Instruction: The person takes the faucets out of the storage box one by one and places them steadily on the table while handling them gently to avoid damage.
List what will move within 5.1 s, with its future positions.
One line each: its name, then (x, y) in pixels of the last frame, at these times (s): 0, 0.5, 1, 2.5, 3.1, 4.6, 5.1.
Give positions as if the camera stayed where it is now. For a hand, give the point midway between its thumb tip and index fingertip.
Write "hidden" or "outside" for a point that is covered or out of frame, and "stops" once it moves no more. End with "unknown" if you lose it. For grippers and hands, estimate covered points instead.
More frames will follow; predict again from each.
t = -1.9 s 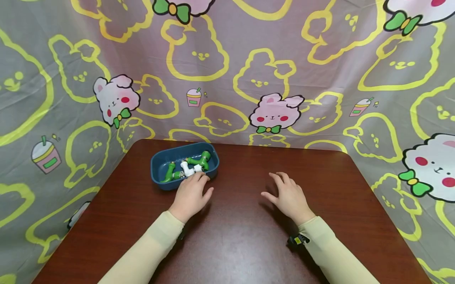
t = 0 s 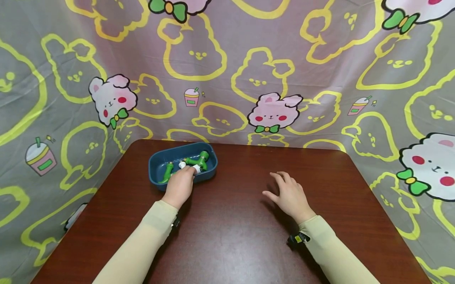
blue plastic storage box: (183, 166) (183, 166) (183, 165) (195, 165) (199, 166) (210, 166) (214, 167)
green plastic faucet: (168, 173) (168, 173) (168, 173) (178, 173) (183, 173) (195, 173) (198, 172)
left hand: (194, 176) (194, 176) (195, 176) (206, 178) (210, 178) (221, 179) (224, 180)
right hand: (267, 183) (266, 183) (265, 182) (259, 178) (255, 175) (244, 175) (242, 176)

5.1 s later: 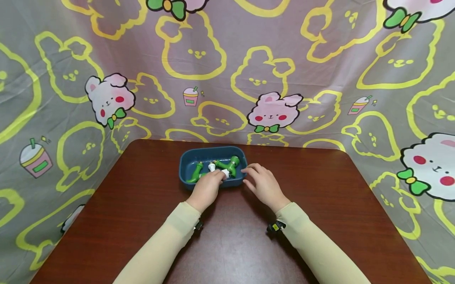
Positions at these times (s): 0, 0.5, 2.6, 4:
blue plastic storage box: (213, 167) (216, 168) (216, 168) (227, 169)
green plastic faucet: (197, 173) (198, 173) (202, 173) (213, 173)
left hand: (224, 181) (226, 181) (203, 186) (214, 185)
right hand: (242, 177) (242, 180) (243, 180) (254, 183)

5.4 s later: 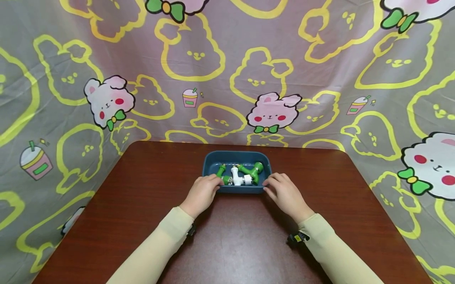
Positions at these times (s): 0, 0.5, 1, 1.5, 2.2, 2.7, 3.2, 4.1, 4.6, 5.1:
blue plastic storage box: (237, 171) (239, 172) (239, 173) (239, 174) (239, 174) (239, 174) (239, 173) (239, 173) (240, 176) (241, 180)
green plastic faucet: (221, 175) (222, 176) (222, 177) (223, 178) (222, 178) (222, 178) (222, 178) (222, 179) (222, 182) (222, 185)
left hand: (222, 187) (222, 188) (223, 189) (221, 186) (207, 173) (208, 172) (204, 171) (204, 174) (204, 177) (204, 181)
right hand: (263, 188) (265, 190) (266, 191) (266, 188) (274, 175) (272, 174) (271, 174) (272, 176) (272, 179) (274, 183)

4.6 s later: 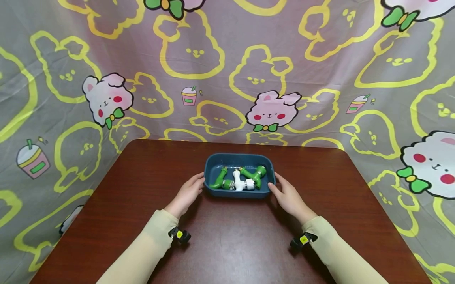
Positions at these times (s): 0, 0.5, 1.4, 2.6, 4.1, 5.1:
blue plastic storage box: (240, 175) (240, 178) (241, 182) (242, 188) (242, 195) (243, 195)
green plastic faucet: (221, 181) (221, 184) (221, 188) (223, 193) (222, 201) (222, 201)
left hand: (203, 176) (204, 180) (203, 184) (204, 191) (203, 199) (203, 199)
right hand: (272, 178) (273, 182) (274, 187) (277, 193) (277, 202) (279, 199)

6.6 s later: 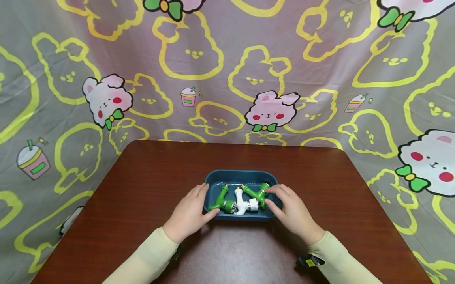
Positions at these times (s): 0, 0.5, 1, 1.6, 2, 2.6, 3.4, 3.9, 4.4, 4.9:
right hand: (265, 198) (263, 194) (253, 193) (237, 197) (230, 201) (227, 208) (227, 207) (227, 204) (227, 200) (227, 198)

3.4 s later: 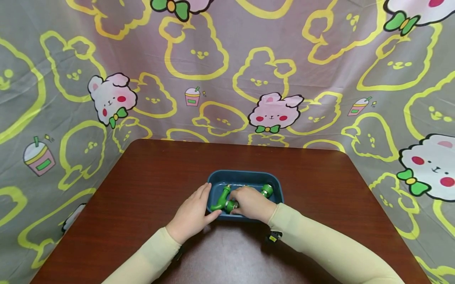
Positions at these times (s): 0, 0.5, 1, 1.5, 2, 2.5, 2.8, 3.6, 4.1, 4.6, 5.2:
green plastic faucet: (224, 201) (224, 200) (224, 199) (226, 197) (229, 195) (239, 185) (244, 178) (269, 164) (283, 162) (286, 164) (284, 167)
right hand: (229, 208) (230, 205) (230, 201) (230, 198) (233, 195) (244, 186) (250, 179) (275, 167) (289, 164) (293, 166) (290, 170)

